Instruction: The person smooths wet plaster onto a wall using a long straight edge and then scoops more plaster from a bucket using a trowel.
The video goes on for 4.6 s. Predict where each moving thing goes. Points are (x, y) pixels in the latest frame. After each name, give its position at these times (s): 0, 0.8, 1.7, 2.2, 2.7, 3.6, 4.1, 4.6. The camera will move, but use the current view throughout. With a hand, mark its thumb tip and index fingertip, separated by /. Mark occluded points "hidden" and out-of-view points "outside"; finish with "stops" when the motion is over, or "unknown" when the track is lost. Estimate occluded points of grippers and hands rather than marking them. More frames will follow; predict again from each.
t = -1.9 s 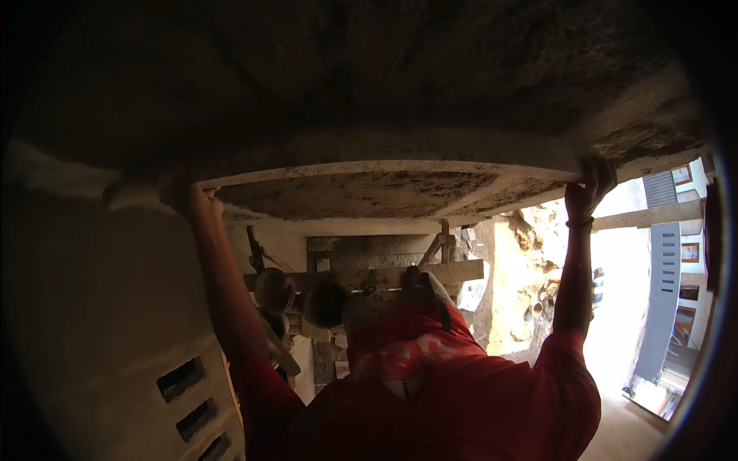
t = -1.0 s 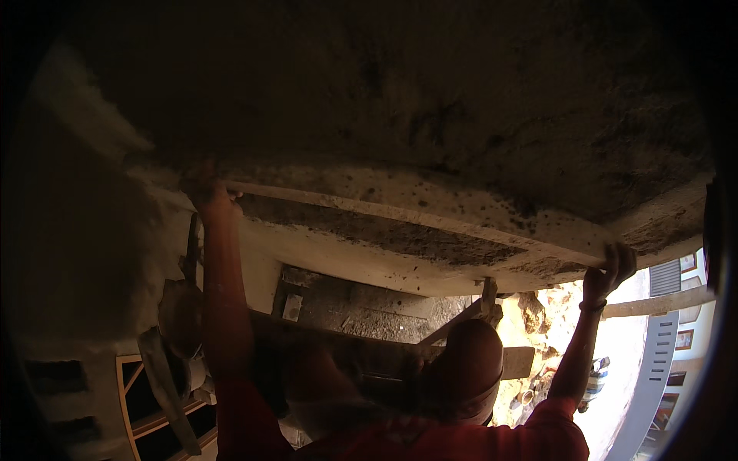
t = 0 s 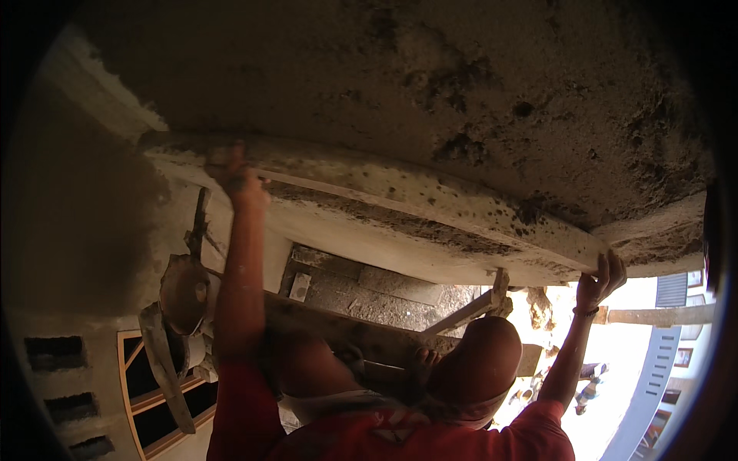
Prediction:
long straight edge screed board: (409, 194) (379, 152) (369, 183) (373, 189) (368, 141) (521, 116) (399, 229) (386, 231)
left hand: (243, 154)/(215, 151) (213, 112)/(213, 108) (254, 144)/(232, 158) (258, 154)/(227, 167) (211, 96)/(180, 124) (136, 65)/(141, 65) (275, 185)/(251, 186) (286, 198)/(272, 200)
right hand: (597, 256)/(604, 253) (625, 254)/(636, 245) (605, 258)/(614, 249) (578, 262)/(589, 251) (602, 254)/(619, 245) (660, 230)/(680, 224) (532, 274)/(541, 263) (508, 273)/(527, 262)

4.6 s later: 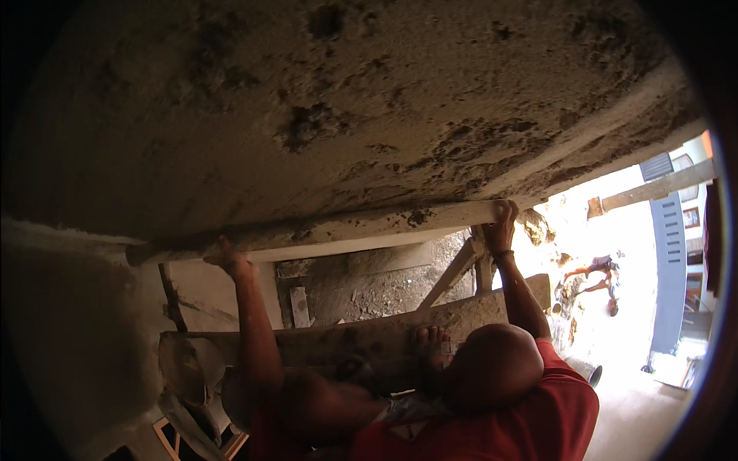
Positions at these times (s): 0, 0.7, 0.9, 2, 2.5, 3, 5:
long straight edge screed board: (334, 229) (351, 236) (343, 234) (228, 161) (233, 143) hidden hidden
left hand: (227, 238)/(219, 243) (292, 237)/(278, 254) (277, 237)/(264, 254) (98, 197)/(92, 220) (82, 191)/(80, 219) unknown
right hand: (484, 219)/(500, 201) (509, 214)/(514, 209) (500, 219)/(505, 211) (610, 176)/(628, 154) (599, 167)/(622, 153) unknown

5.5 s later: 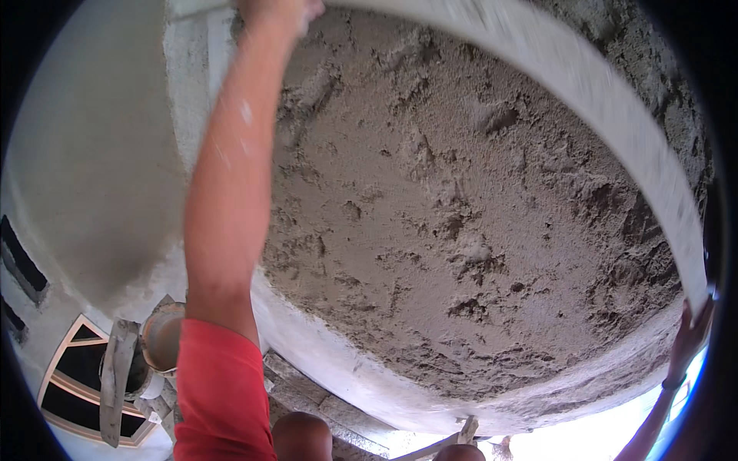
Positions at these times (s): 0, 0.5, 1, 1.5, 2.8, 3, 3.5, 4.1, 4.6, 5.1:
long straight edge screed board: (542, 52) (517, 50) (524, 69) outside (444, 69) (444, 102) (445, 201) (559, 13) (460, 241) (413, 302)
left hand: outside outside/(246, 0) outside outside outside/(239, 7) (264, 15)/(245, 30) (332, 98)/(277, 105) outside (309, 135)/(267, 137) (294, 231)/(261, 226)

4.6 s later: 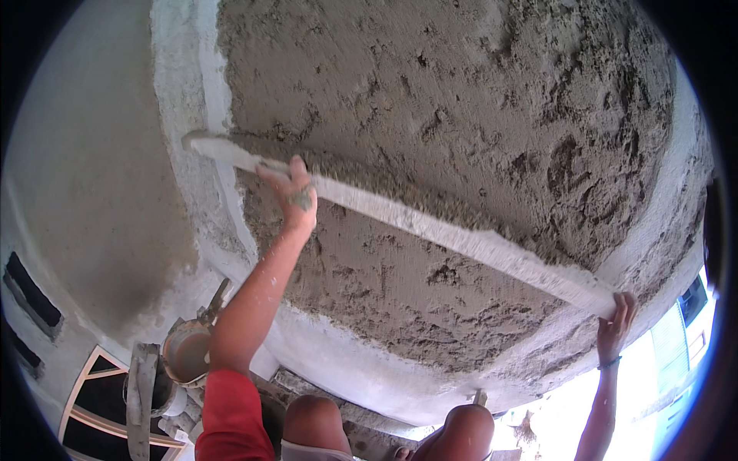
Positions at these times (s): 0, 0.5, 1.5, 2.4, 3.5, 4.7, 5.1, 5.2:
long straight edge screed board: (421, 219) (397, 274) (427, 301) (336, 364) (243, 305) (533, 195) (464, 260) (405, 293)
left hand: (303, 160)/(270, 164) (299, 235)/(270, 236) (293, 340)/(269, 357) (248, 445)/(269, 417) (268, 410)/(253, 398) (298, 269)/(320, 290) (369, 221)/(365, 260) (335, 244)/(329, 274)
right hand: (611, 314)/(622, 293) (597, 343)/(607, 319) unknown

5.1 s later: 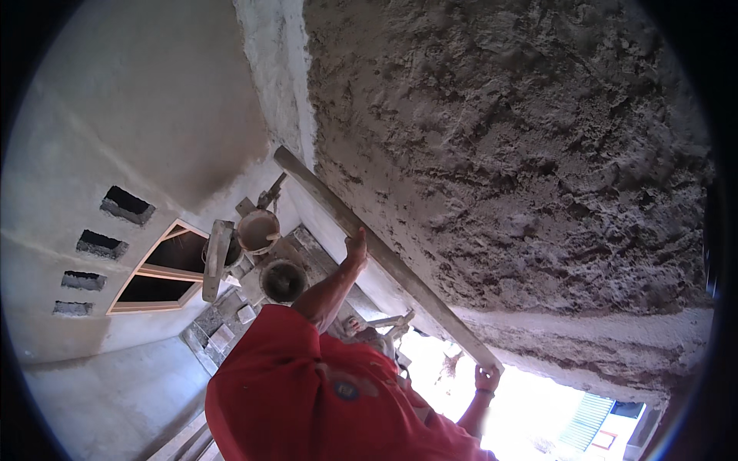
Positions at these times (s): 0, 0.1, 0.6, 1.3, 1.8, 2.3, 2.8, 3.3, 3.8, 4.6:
long straight edge screed board: (390, 263) (362, 261) (369, 244) (372, 234) (369, 204) (374, 203) (392, 182) (425, 141) (438, 142) (548, 91)
left hand: (358, 229)/(353, 236) (342, 227)/(336, 233) (344, 214)/(343, 221) (323, 181)/(332, 191) (312, 144)/(327, 154) (311, 133)/(322, 144) (322, 108)/(330, 115) (333, 54)/(333, 66) (339, 45)/(339, 50) outside
right hand: (489, 364)/(489, 361) (471, 347)/(468, 345) (453, 324)/(450, 321) (455, 315)/(454, 310) (467, 307)/(470, 298) (475, 310)/(477, 302) (500, 318)/(518, 315) (535, 314)/(563, 322) (552, 330)/(558, 343) (636, 294)/(657, 300)

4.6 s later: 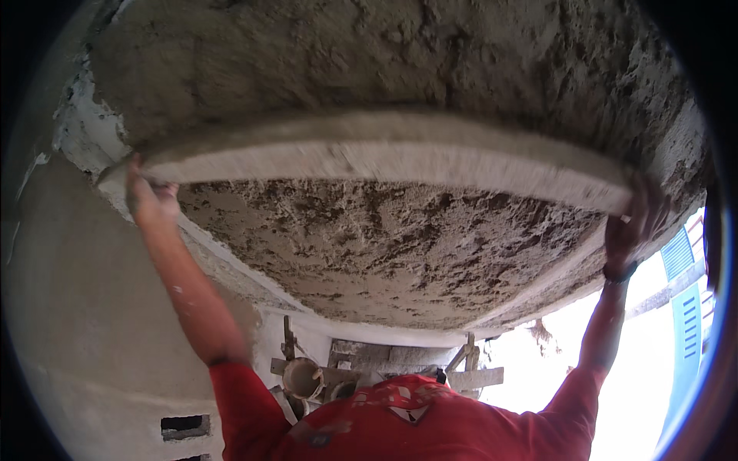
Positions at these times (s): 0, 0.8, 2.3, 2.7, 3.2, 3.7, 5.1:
long straight edge screed board: (386, 148) (361, 237) (390, 309) (391, 312) (393, 318) (382, 303) (400, 307)
left hand: (137, 161)/(144, 151) (207, 213)/(212, 205) (327, 295)/(330, 294) (339, 301)/(345, 308) (340, 309)/(346, 316) (321, 289)/(325, 297) (325, 292)/(334, 296)
right hand: (623, 188)/(644, 175) (575, 256)/(582, 248) (523, 307)/(535, 306) (512, 311)/(511, 307) (502, 318)/(501, 315) (514, 310)/(513, 304) (525, 311)/(539, 297)

